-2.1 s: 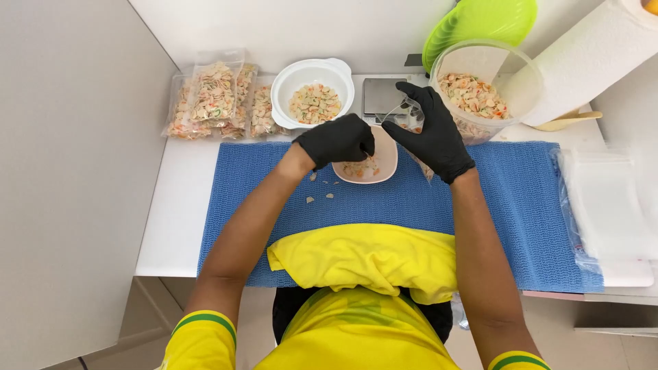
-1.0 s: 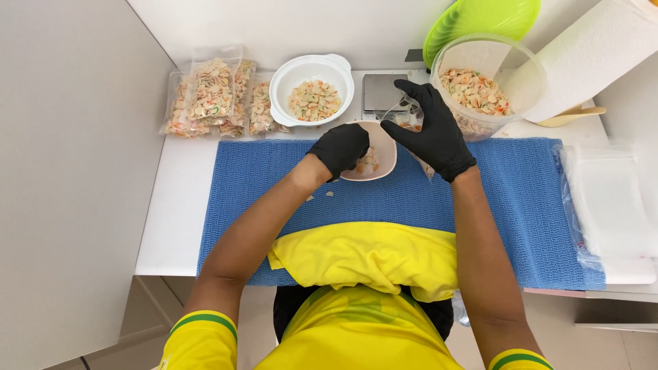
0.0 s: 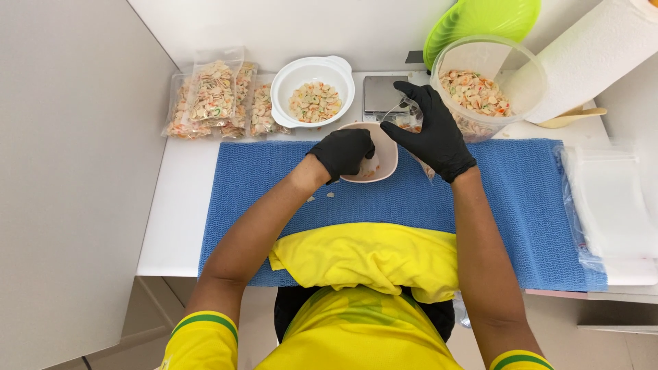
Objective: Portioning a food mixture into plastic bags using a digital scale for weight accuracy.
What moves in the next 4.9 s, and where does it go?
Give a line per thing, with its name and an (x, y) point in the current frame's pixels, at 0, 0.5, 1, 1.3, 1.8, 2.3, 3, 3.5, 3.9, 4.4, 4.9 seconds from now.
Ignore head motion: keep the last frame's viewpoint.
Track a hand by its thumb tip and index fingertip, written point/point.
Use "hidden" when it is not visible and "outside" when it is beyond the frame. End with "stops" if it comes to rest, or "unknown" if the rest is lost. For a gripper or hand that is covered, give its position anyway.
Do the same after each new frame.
pink plastic bowl: (371, 154) (371, 154) (371, 154) (371, 154) (370, 152) (369, 120) (353, 49) (382, 42) (408, 40) (421, 46) (428, 41)
clear zip bag of food mix: (411, 125) (411, 127) (409, 125) (415, 124) (412, 126) (427, 121) (388, 117) (384, 119) (386, 117) (390, 118) (392, 117)
left hand: (366, 162)/(366, 153) (363, 154)/(368, 148) (397, 112)/(404, 101) (392, 111)/(400, 81) (339, 127)/(340, 123) (348, 88)/(351, 94) (307, 37)/(311, 2) (365, 16)/outside (391, 30)/outside (395, 59)/(399, 18) (393, 69)/(399, 29)
right hand: (381, 128)/(397, 84) (382, 130)/(396, 85) (384, 125)/(394, 87) (392, 117)/(404, 82) (393, 111)/(413, 74) (418, 99)/(448, 63) (364, 112)/(405, 69) (361, 109)/(410, 66) (364, 108)/(410, 68) (367, 106)/(415, 74) (370, 105)/(418, 72)

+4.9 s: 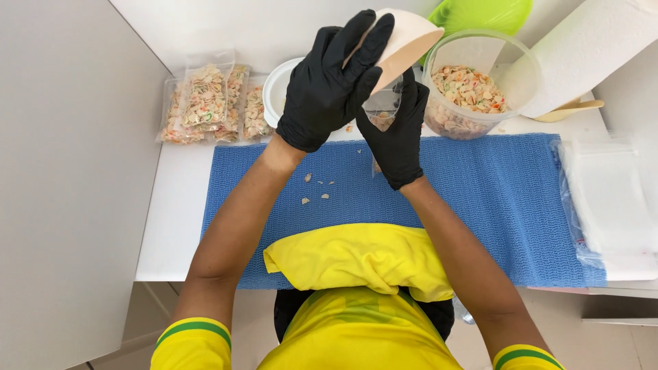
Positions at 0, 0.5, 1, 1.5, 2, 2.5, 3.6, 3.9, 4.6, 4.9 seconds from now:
pink plastic bowl: (401, 43) (395, 46) (399, 44) (361, 39) (393, 68) (383, 76) stops
clear zip bag of food mix: (381, 116) (383, 116) (384, 118) (410, 116) (447, 99) (434, 101) (435, 100) (397, 110) (343, 136) (341, 138)
left hand: (378, 68)/(381, 28) (368, 62)/(373, 18) (368, 68)/(372, 23) (319, 6)/(320, 22) (360, 57)/(365, 36) (365, 55)/(367, 27) (353, 128)/(363, 120) (378, 145)/(370, 93) (324, 110)/(325, 97) (327, 112)/(325, 106)
right hand: (360, 104)/(405, 70) (361, 106)/(407, 68) (364, 107)/(408, 72) (399, 92)/(445, 60) (441, 78)/(497, 51) (424, 87)/(474, 53) (432, 81)/(488, 50) (381, 100)/(427, 60) (364, 110)/(374, 99) (362, 115)/(369, 109)

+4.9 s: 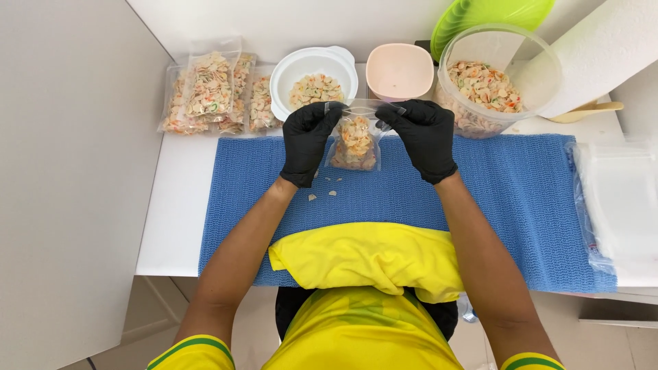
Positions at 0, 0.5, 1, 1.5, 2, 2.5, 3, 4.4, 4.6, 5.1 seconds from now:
clear zip bag of food mix: (356, 136) (354, 138) (383, 99) (320, 112) (182, 169) (191, 180) (184, 175) stops
empty clear zip bag: hidden hidden hidden hidden hidden hidden hidden (404, 100) (403, 88) (393, 86)
left hand: (339, 107)/(337, 101) (345, 116)/(340, 105) (308, 95)/(334, 77) (320, 110)/(305, 85) (181, 160)/(166, 156) (189, 173)/(155, 160) (272, 162)/(257, 139) (376, 77)/(378, 90) (376, 70)/(379, 80) (371, 69)/(380, 74)
right hand: (376, 112)/(384, 106) (368, 119)/(372, 111) (421, 52)/(415, 55) (391, 84)/(382, 76) (449, 202)/(439, 187) (528, 191)/(531, 175) (581, 193)/(595, 193) (414, 62)/(414, 40) (419, 55)/(440, 29) (409, 72)/(413, 67)

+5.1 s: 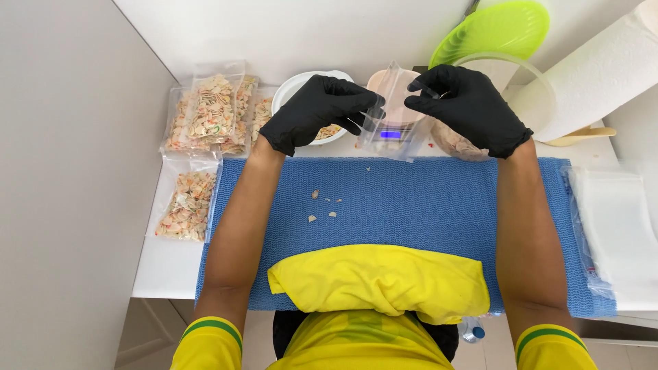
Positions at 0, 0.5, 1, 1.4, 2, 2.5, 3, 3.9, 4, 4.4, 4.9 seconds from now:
empty clear zip bag: (394, 115) (396, 117) (388, 109) (386, 81) (383, 82) (382, 82) (382, 82) (392, 91) (390, 91) (338, 132) (347, 161)
left hand: (373, 99)/(382, 103) (375, 104)/(387, 104) (379, 106)/(381, 111) (381, 85)/(385, 83) (378, 76)/(371, 80) (376, 75)/(370, 80) (375, 75)/(369, 79) (408, 148)/(387, 36) (407, 126)/(382, 36) (377, 127)/(377, 75) (376, 115)/(391, 102)
right hand: (409, 102)/(413, 96) (410, 102)/(416, 94) (400, 90)/(427, 52) (380, 104)/(392, 91) (396, 83)/(388, 84) (396, 84)/(386, 83) (393, 84)/(383, 80) (404, 88)/(403, 94) (405, 88)/(398, 91) (397, 89)/(392, 79) (383, 119)/(385, 129)

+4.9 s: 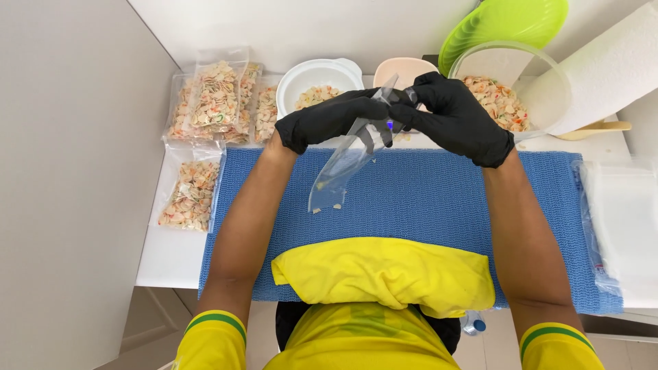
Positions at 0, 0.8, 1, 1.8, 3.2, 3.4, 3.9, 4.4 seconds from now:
empty clear zip bag: (352, 152) (356, 144) (356, 157) (432, 10) (368, 171) stops
handful of food mix: hidden hidden hidden hidden hidden (472, 106) (503, 77) (520, 62)
left hand: (383, 104)/(399, 91) (358, 120)/(378, 119) (371, 115)/(396, 92) (473, 52)/outside (425, 225)/(446, 188) (424, 224)/(445, 185) stops
right hand: (391, 108)/(392, 119) (403, 94)/(395, 101) (387, 108)/(380, 108) (481, 111)/(451, 98) (467, 120)/(460, 94) (465, 118)/(460, 97) (495, 96)/(492, 74) (511, 80)/(510, 55)

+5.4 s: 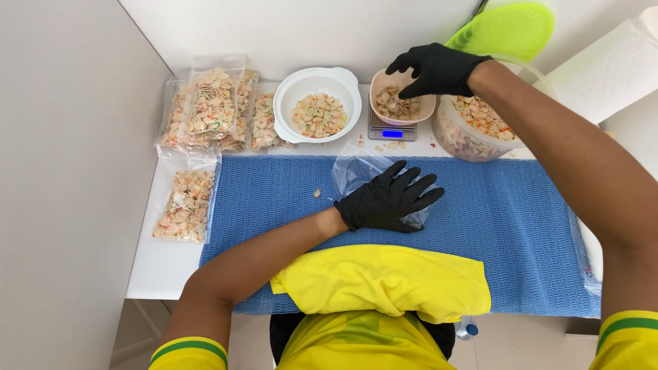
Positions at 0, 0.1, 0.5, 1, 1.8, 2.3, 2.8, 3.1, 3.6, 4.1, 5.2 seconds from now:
handful of food mix: hidden hidden hidden hidden (472, 116) (488, 94) (488, 96) (499, 79) (413, 59) (399, 99) (399, 99)
right hand: (402, 95)/(393, 70) (412, 76)/(407, 61) (394, 86)/(389, 63) (479, 137)/(482, 104) (467, 125)/(465, 109) (482, 111)/(476, 91) (485, 109)/(477, 89) (492, 93)/(489, 72) (412, 76)/(406, 55) (415, 58)/(414, 50) (403, 65)/(398, 58)

